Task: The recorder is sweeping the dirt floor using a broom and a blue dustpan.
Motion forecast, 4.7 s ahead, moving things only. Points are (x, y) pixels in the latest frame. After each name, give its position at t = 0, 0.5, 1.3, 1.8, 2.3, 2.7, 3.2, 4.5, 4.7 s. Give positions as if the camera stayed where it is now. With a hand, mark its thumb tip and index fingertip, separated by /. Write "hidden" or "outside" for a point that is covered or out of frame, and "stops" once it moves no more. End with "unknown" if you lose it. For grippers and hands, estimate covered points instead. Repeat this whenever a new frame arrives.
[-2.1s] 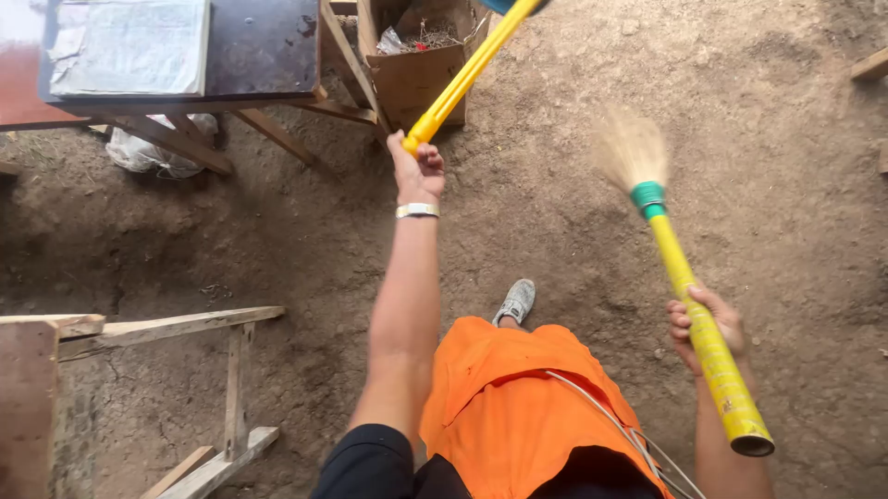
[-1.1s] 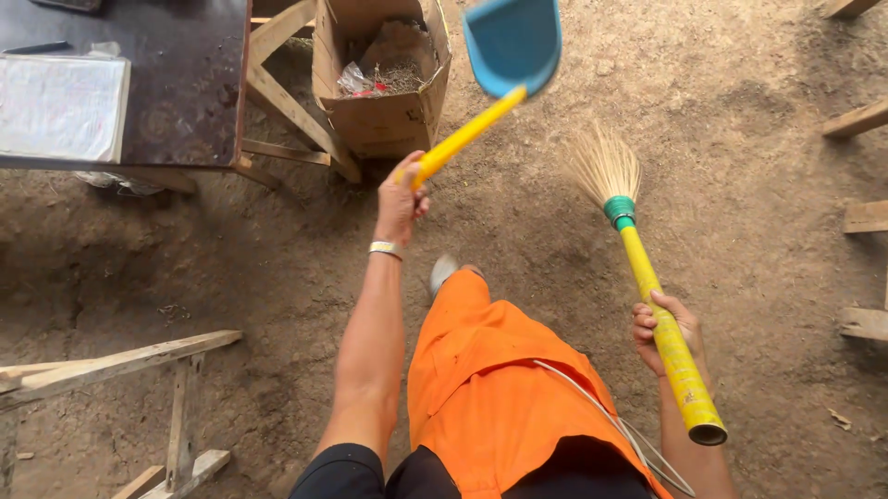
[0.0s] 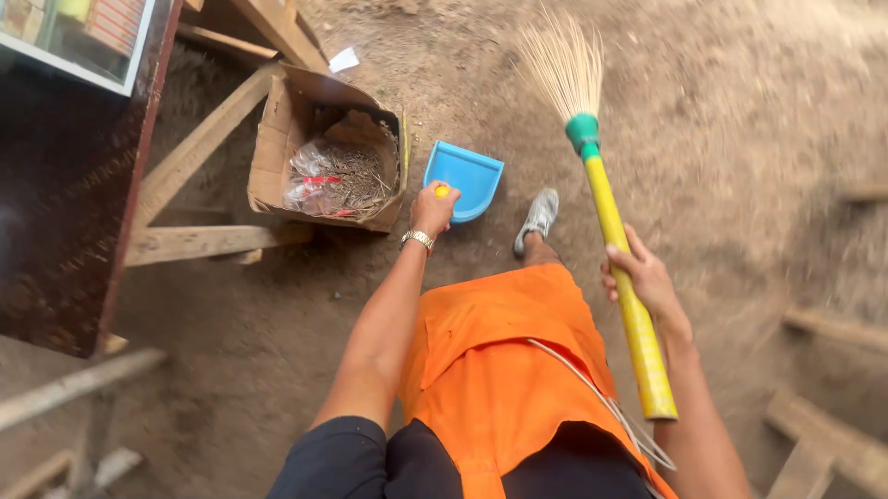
straw broom with yellow handle: (602, 194) (573, 42) (583, 121) (515, 10) (598, 88) (576, 201) (623, 162) (699, 206) (706, 203)
blue dustpan with long yellow handle: (462, 183) (469, 109) (449, 120) (454, 160) (452, 186) (455, 233) (466, 239) (561, 148) (562, 147)
left hand: (458, 192)/(453, 193) (460, 118)/(444, 122) (452, 135)/(440, 142) (464, 198)/(453, 205) (434, 207)/(428, 214) (437, 246)/(426, 247) (451, 257)/(440, 256) (554, 120)/(541, 114) (547, 129)/(540, 123)
right hand: (609, 251)/(618, 221) (597, 72)/(593, 72) (638, 135)/(620, 118) (552, 44)/(543, 17) (678, 104)/(655, 83) (609, 225)/(613, 224) (645, 210)/(648, 180) (735, 250)/(716, 237) (705, 237)/(685, 246)

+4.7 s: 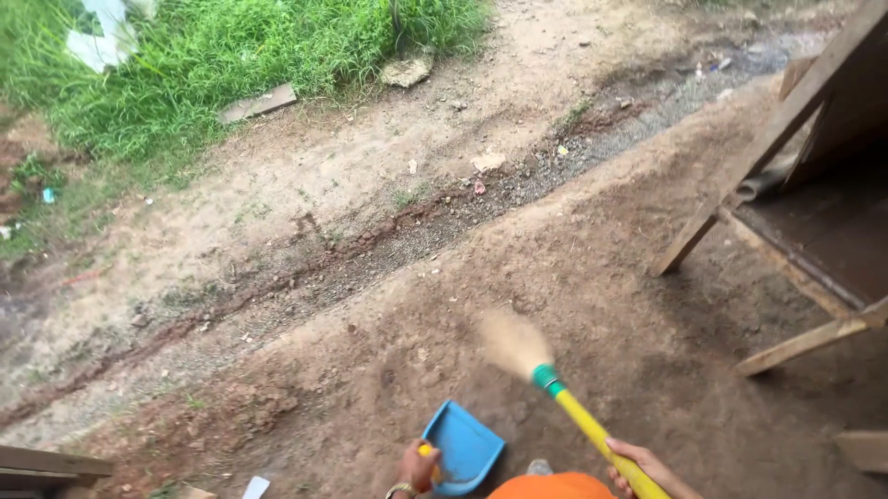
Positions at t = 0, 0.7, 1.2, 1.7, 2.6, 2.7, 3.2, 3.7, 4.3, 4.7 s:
straw broom with yellow handle: (580, 414) outside outside outside (696, 420) (702, 369) (593, 366) (535, 287) (529, 307) (575, 411)
blue dustpan with long yellow handle: (459, 449) (474, 472) (566, 447) (618, 404) (573, 341) (561, 335) (488, 296) (457, 252) (463, 315) (494, 335)
left hand: (437, 448)/(430, 445) (432, 470)/(431, 468) (534, 437)/(523, 430) (614, 415)/(601, 412) (553, 326)/(542, 328) (536, 321)/(527, 323) (483, 298)/(475, 301) (444, 249)/(437, 255) (448, 308)/(441, 325) (491, 320)/(473, 322)
right hand: (605, 443)/(604, 457) outside outside outside (724, 483)/(734, 464) (708, 413)/(704, 407) (623, 401)/(623, 383) (546, 312)/(545, 302) (532, 339)/(535, 321) (594, 477)/(595, 458)

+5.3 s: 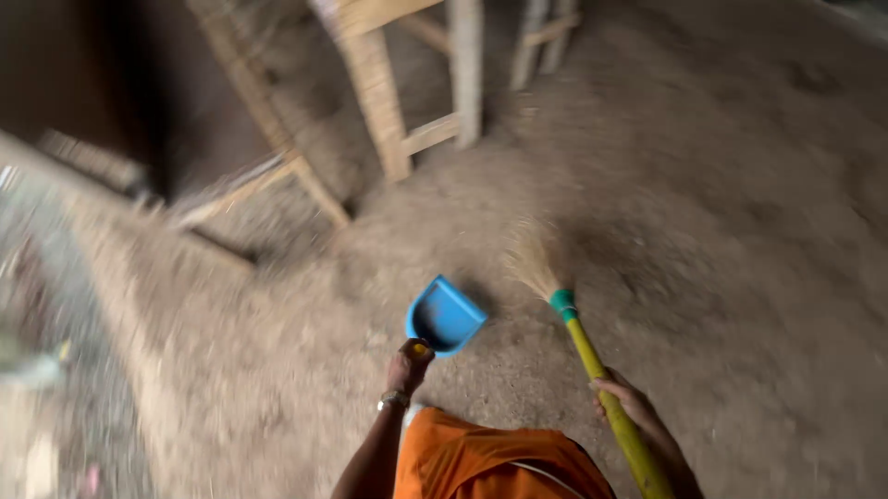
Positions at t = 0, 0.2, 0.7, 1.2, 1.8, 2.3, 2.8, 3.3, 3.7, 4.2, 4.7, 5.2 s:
straw broom with yellow handle: (584, 347) (625, 401) (538, 496) outside outside outside outside outside outside outside outside outside
blue dustpan with long yellow handle: (444, 317) (502, 294) (602, 309) (617, 432) outside outside outside outside (746, 434) outside outside outside
left hand: (434, 350)/(426, 344) (464, 332)/(463, 313) (547, 318)/(568, 307) (555, 454)/(575, 468) outside outside outside (715, 453)/(742, 447) (717, 406)/(732, 396) (855, 451)/(866, 435) outside outside
right hand: (597, 380)/(592, 376) (622, 421)/(616, 420) outside outside outside outside outside outside outside outside outside outside

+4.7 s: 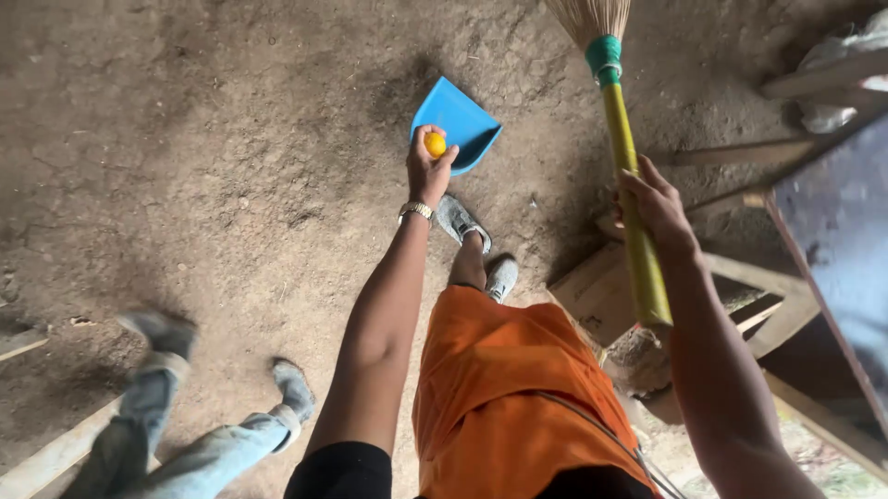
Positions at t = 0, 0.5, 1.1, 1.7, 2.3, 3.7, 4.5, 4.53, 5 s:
straw broom with yellow handle: (619, 128) (569, 157) (531, 158) (485, 160) (419, 134) (455, 158) (624, 115) (635, 116) (751, 83)
blue dustpan with long yellow handle: (455, 128) (426, 89) (391, 126) (362, 170) (343, 216) (352, 207) (457, 94) (470, 87) (621, 16)
left hand: (456, 144)/(441, 130) (432, 106)/(417, 93) (392, 143)/(373, 138) (359, 193)/(339, 196) (342, 241)/(325, 249) (359, 235)/(344, 237) (434, 129)/(417, 119) (443, 120)/(426, 110) (587, 23)/(574, 7)
right hand: (620, 174)/(620, 149) (619, 209)/(608, 180) (604, 159)/(587, 131) (537, 144)/(527, 125) (453, 155)/(441, 132) (490, 176)/(493, 173) (642, 157)/(626, 150) (649, 158)/(635, 153) (753, 107)/(735, 114)

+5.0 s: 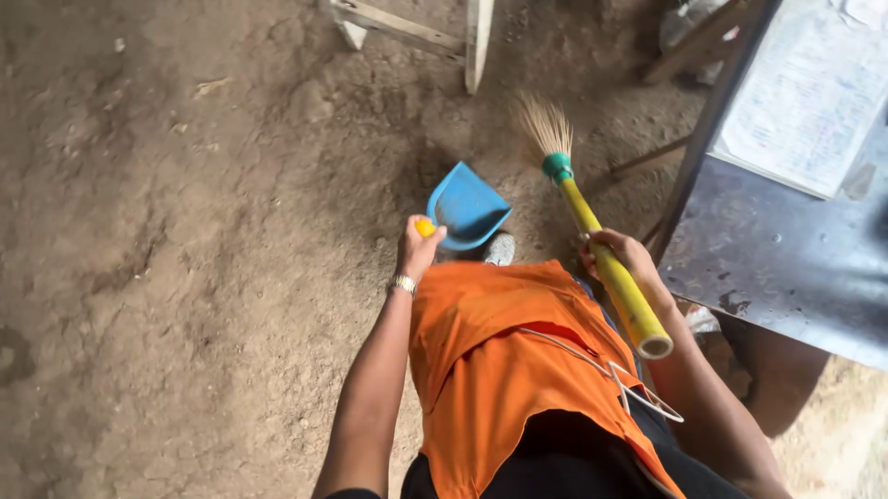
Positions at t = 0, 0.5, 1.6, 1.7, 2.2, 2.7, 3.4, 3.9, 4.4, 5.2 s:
straw broom with yellow handle: (583, 215) (623, 102) (575, 155) (578, 134) (547, 182) (539, 118) outside outside outside outside
blue dustpan with long yellow handle: (465, 208) (487, 137) (477, 123) (479, 123) (461, 147) (422, 135) outside outside outside outside
left hand: (444, 230)/(429, 222) (483, 153)/(465, 146) (474, 128)/(458, 121) (474, 132)/(457, 126) (457, 141)/(439, 137) (403, 151)/(394, 144) outside outside outside outside
right hand: (596, 231)/(587, 241) (609, 131)/(613, 131) (583, 204)/(596, 191) (571, 179)/(589, 166) (570, 223)/(575, 204) (548, 136)/(542, 147) (656, 12)/(661, 3) outside outside outside

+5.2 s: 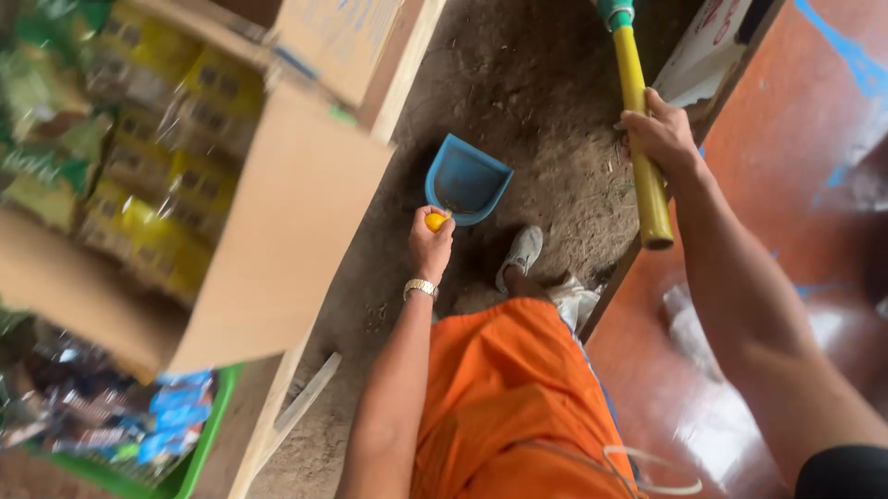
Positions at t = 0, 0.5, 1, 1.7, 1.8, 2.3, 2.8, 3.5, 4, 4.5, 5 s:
straw broom with yellow handle: (631, 72) (662, 152) (616, 208) (595, 222) (617, 213) (584, 245) (726, 158) outside outside outside outside
blue dustpan with long yellow handle: (466, 182) (479, 139) (469, 144) (440, 178) (444, 176) (445, 195) (510, 137) outside outside outside outside
left hand: (451, 218)/(442, 213) (473, 152)/(456, 149) (473, 163)/(455, 161) (431, 194)/(419, 193) (427, 200)/(417, 200) (441, 218)/(428, 216) (475, 146)/(463, 141) outside outside outside outside
right hand: (624, 115)/(636, 89) (714, 214)/(709, 178) (655, 253)/(644, 218) (648, 259)/(623, 229) (679, 265)/(661, 234) (628, 285)/(616, 256) (737, 209)/(733, 181) outside outside outside outside

